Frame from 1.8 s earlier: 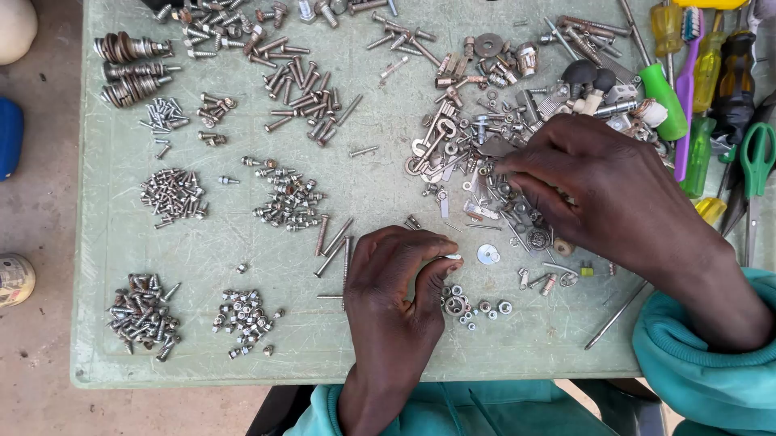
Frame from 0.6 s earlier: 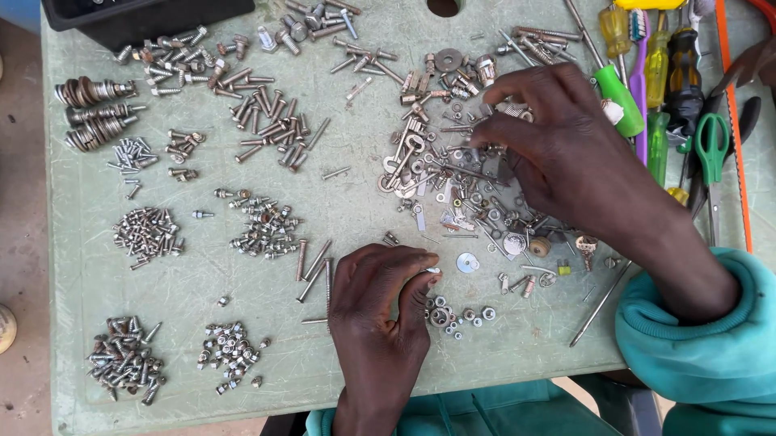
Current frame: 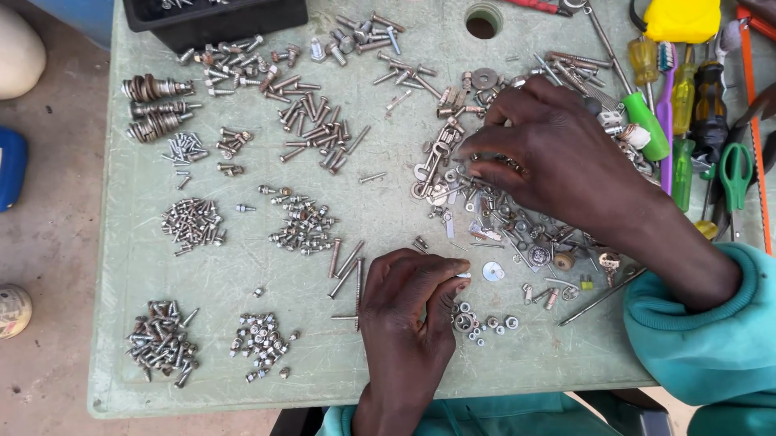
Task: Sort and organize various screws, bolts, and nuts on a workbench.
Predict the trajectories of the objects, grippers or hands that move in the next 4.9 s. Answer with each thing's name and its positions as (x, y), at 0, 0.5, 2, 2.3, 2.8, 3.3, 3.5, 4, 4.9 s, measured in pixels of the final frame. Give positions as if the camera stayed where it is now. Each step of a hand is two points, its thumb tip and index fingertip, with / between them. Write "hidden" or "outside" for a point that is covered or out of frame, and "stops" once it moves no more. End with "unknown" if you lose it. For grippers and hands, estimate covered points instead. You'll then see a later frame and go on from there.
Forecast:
long bolt with stacked washers: (463, 275) (463, 271) (467, 274) (467, 273) (472, 274) (469, 274) (467, 274) (458, 275) (463, 255)
left hand: (453, 275)/(466, 266) (451, 269)/(465, 264) (452, 277)/(464, 268) (450, 274)/(464, 272) (471, 273)/(476, 268) (461, 273)/(470, 268) (459, 273)/(465, 275) (448, 274)/(462, 274) (455, 273)/(456, 255)
right hand: (472, 170)/(466, 154) (471, 172)/(469, 165) (492, 277)/(474, 268) (485, 285)/(450, 265) (493, 187)/(476, 176) (509, 273)/(490, 268) (476, 279)/(459, 275) (467, 284)/(465, 283) (469, 237)/(448, 231)

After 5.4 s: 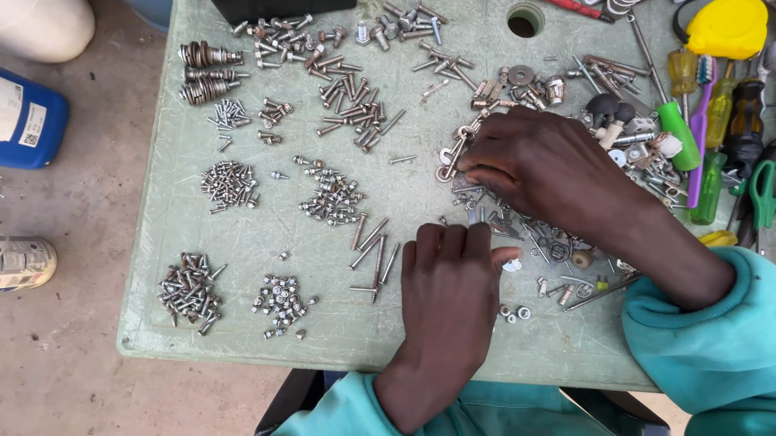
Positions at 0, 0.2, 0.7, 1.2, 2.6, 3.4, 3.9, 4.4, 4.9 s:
long bolt with stacked washers: (483, 225) (480, 221) (473, 211) (452, 198) (446, 194) (458, 199) (459, 201) (470, 194) (458, 191)
old metal key: (453, 155) (453, 155) (448, 150) (443, 145) (437, 144) stops
left hand: (519, 250)/(480, 251) (479, 247)/(491, 234) (458, 226)/(464, 219) (445, 208)/(448, 200) (442, 204)/(450, 178) (453, 209)/(457, 192) (449, 216)/(455, 200) (460, 203)/(461, 195) (450, 198)/(448, 192)
right hand: (468, 177)/(465, 172) (497, 182)/(502, 185) (472, 174)/(487, 174) (454, 165)/(454, 159) (516, 134)/(494, 131) (504, 177)/(509, 171) (470, 202)/(450, 198) (510, 140)/(501, 128) (520, 152)/(500, 139)

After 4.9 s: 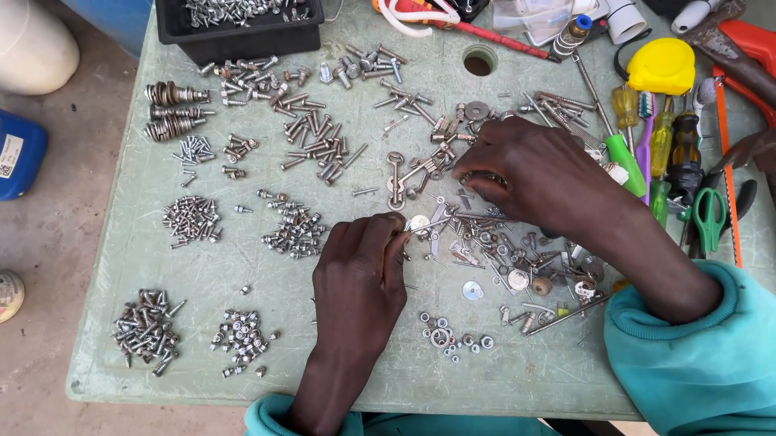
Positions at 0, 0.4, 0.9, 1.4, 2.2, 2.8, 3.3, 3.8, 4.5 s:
left hand: (401, 235)/(400, 228) (402, 236)/(403, 230) (398, 242)/(401, 229) (396, 241)/(404, 231) (401, 233)/(404, 228) (402, 233)/(405, 228) (402, 234)/(405, 227) (409, 238)/(410, 229) (410, 235)/(415, 235)
right hand: (472, 188)/(453, 175) (470, 197)/(475, 195) (420, 236)/(402, 226) (424, 244)/(423, 233) (481, 182)/(474, 167) (480, 167)/(470, 162) (481, 188)/(475, 181) (458, 190)/(456, 190) (425, 231)/(415, 223)

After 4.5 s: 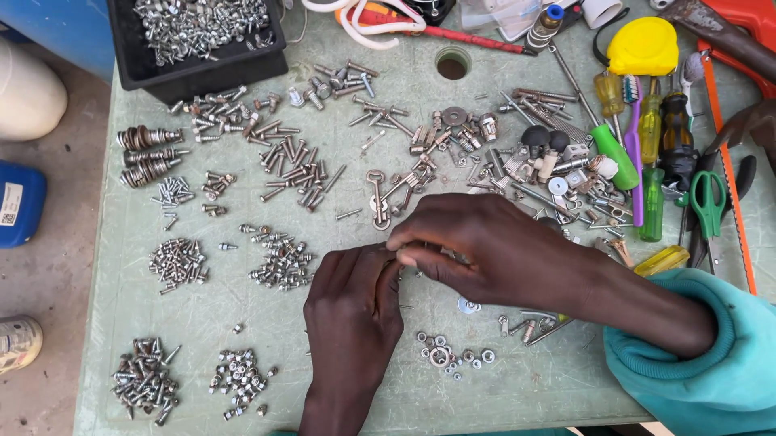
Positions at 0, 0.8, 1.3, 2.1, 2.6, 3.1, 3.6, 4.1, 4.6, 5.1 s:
long bolt with stacked washers: (404, 253) (410, 252) (407, 253) (392, 284) (389, 288) (396, 275) (391, 274) (395, 290) (421, 208) (436, 234)
left hand: (391, 261)/(397, 260) (395, 268)/(407, 257) (388, 273)/(405, 251) (400, 292)/(404, 278) (387, 300)/(403, 285) (376, 301)/(399, 287) (366, 304)/(388, 287) (397, 293)/(395, 276) (422, 223)/(427, 226) (436, 240)/(429, 251)
right hand: (402, 260)/(393, 251) (482, 152)/(460, 150) (470, 174)/(471, 163) (459, 183)/(450, 179) (427, 281)/(415, 275) (399, 297)/(383, 285) (393, 296)/(380, 288) (408, 298)/(405, 282) (482, 171)/(474, 171) (489, 158)/(486, 163)

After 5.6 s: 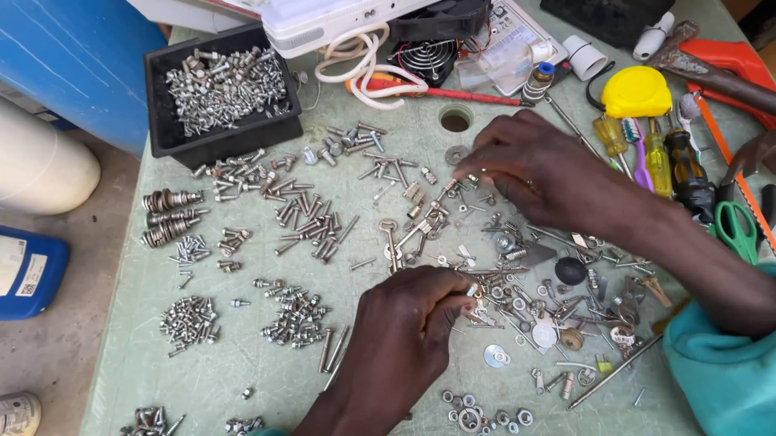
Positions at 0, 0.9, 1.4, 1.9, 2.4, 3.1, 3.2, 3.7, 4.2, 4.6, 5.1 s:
long bolt with stacked washers: (472, 291) (480, 313) (484, 313) (479, 306) (473, 316) (465, 305) (466, 304) (479, 310) (479, 317) (497, 307) (498, 293)
left hand: (470, 299)/(472, 295) (479, 318)/(481, 318) (474, 320)/(482, 317) (465, 313)/(473, 303) (456, 325)/(467, 322) (458, 321)/(465, 303) (470, 325)/(477, 303) (465, 324)/(455, 330) (450, 340)/(492, 289) (488, 336)/(495, 315) (503, 334)/(483, 289)
right hand: (485, 175)/(453, 175) (499, 203)/(498, 203) (492, 238)/(496, 231) (495, 303)/(464, 302) (489, 324)/(459, 323) outside/(451, 418) outside/(455, 409) (485, 341)/(461, 296) (485, 329)/(485, 312) (516, 299)/(508, 279) (521, 280)/(526, 264)

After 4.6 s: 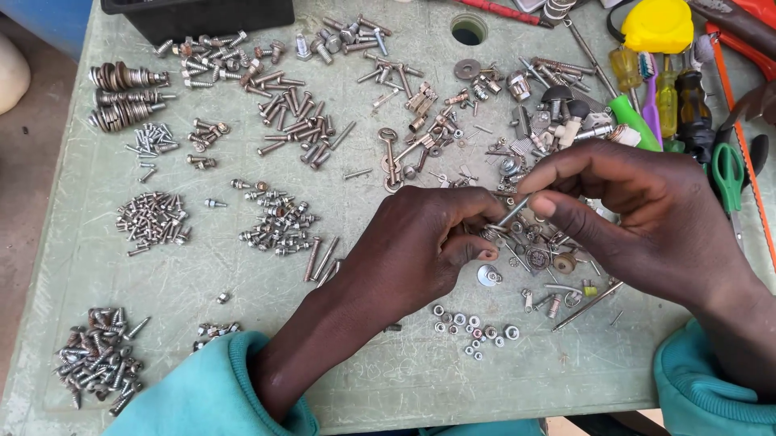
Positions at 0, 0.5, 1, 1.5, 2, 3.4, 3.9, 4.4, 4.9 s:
long bolt with stacked washers: (509, 217) (513, 201) (513, 206) (524, 215) (528, 205) (475, 218) (483, 227) (486, 229) (484, 236)
left hand: (494, 249)/(504, 226) (518, 239)/(503, 192) (475, 233)/(522, 203) (502, 232)/(531, 250) (519, 218)/(523, 201) (459, 226)/(480, 221) (467, 237)/(481, 231) (475, 238)/(482, 233) (475, 246)/(467, 244)
right hand: (532, 207)/(525, 188) (541, 186)/(548, 171) (549, 186)/(560, 182) (561, 192)/(553, 183) (549, 199)/(549, 185) (503, 137)/(492, 136) (514, 146)/(523, 145) (506, 202)/(481, 209) (499, 224)/(472, 226)

